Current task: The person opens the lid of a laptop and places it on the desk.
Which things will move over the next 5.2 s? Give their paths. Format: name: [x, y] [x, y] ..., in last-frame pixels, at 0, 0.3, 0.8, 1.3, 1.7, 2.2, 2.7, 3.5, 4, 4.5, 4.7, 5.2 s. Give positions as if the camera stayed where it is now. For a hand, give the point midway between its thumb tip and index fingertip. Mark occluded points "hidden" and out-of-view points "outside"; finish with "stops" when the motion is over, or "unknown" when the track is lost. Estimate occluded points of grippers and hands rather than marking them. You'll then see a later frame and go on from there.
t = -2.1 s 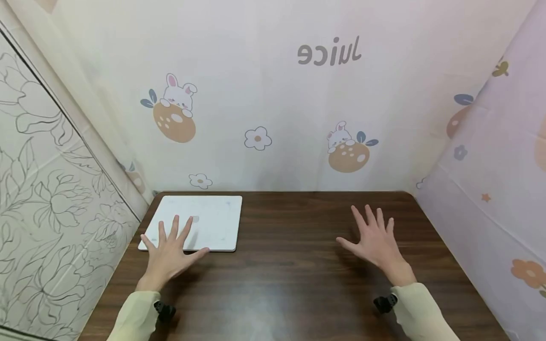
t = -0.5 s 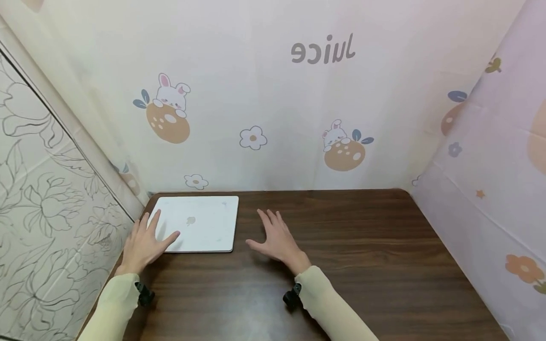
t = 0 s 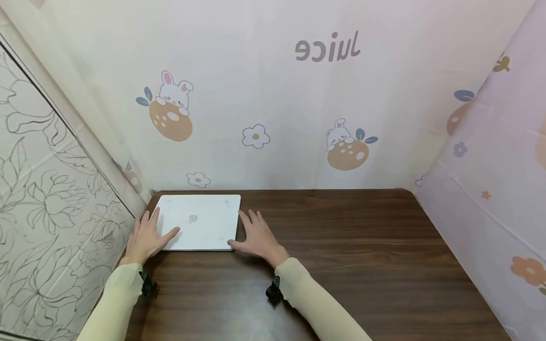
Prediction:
silver laptop: [192, 222] [192, 222] [193, 221] [194, 221] [197, 223] [199, 224] [204, 225] [213, 231] [220, 233] [222, 234] [222, 233] [227, 234]
left hand: [173, 219] [174, 219] [175, 219] [180, 221] [184, 224] [185, 223] unknown
right hand: [241, 226] [234, 225] [229, 224] [228, 228] unknown

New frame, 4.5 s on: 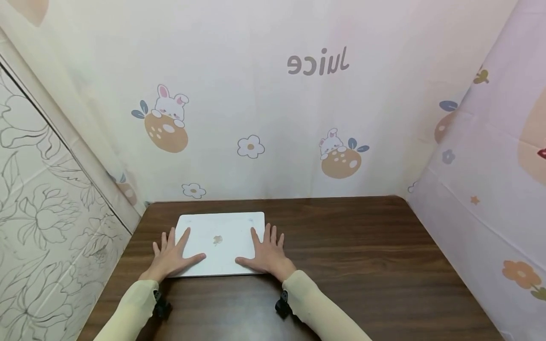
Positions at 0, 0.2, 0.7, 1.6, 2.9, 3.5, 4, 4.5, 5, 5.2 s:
silver laptop: [218, 243] [218, 243] [223, 244] [232, 244] [243, 245] [250, 246] [256, 246] [263, 247] [268, 247] [269, 247]
left hand: [202, 242] [203, 243] [209, 247] [221, 249] unknown

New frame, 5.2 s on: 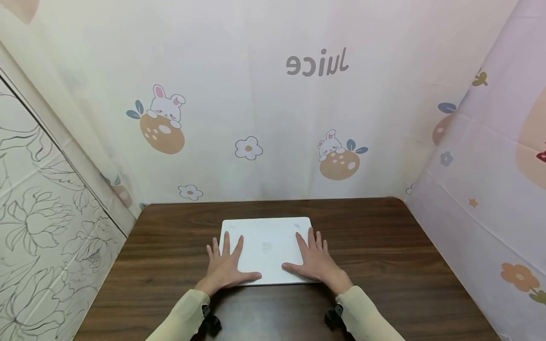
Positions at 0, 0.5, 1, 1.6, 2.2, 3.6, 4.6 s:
silver laptop: [267, 250] [270, 251] [273, 251] [276, 250] [279, 251] [282, 250] [284, 250]
right hand: [299, 249] [302, 250] [306, 252] [309, 251] [311, 252] [314, 252] [317, 252]

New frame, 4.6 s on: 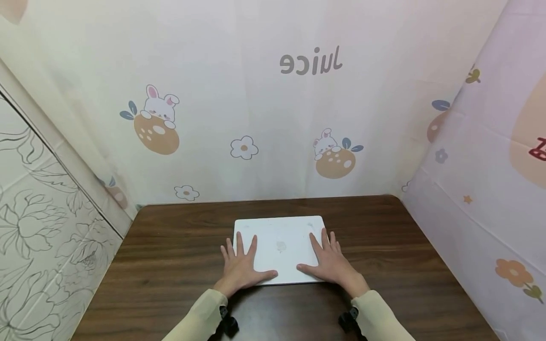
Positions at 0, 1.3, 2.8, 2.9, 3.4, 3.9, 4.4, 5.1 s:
right hand: [313, 250] [315, 250] [311, 255] [310, 256] [297, 265] [292, 272] [291, 272] [292, 279]

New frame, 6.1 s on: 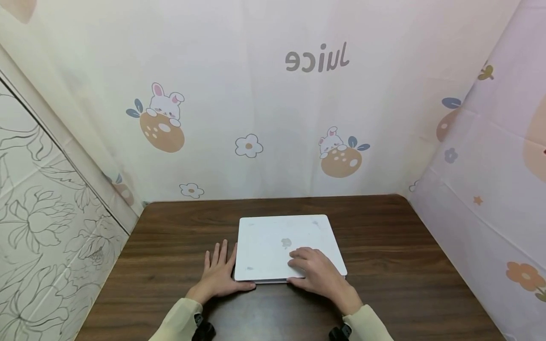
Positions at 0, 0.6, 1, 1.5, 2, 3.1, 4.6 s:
right hand: [296, 275] [299, 271] [299, 271] [300, 268] [299, 265] [299, 257] [300, 252]

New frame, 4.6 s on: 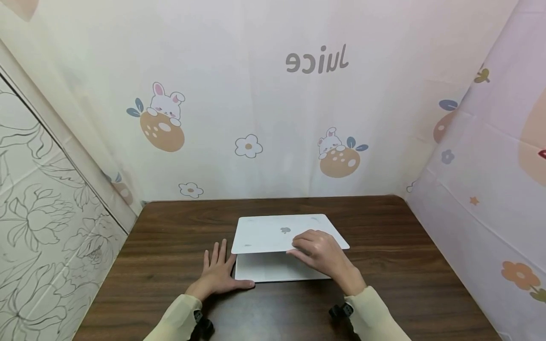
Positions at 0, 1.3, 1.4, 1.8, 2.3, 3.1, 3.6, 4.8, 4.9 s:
right hand: [299, 252] [298, 248] [298, 247] [298, 244] [298, 242] [298, 242] [300, 245] [298, 236] [298, 235]

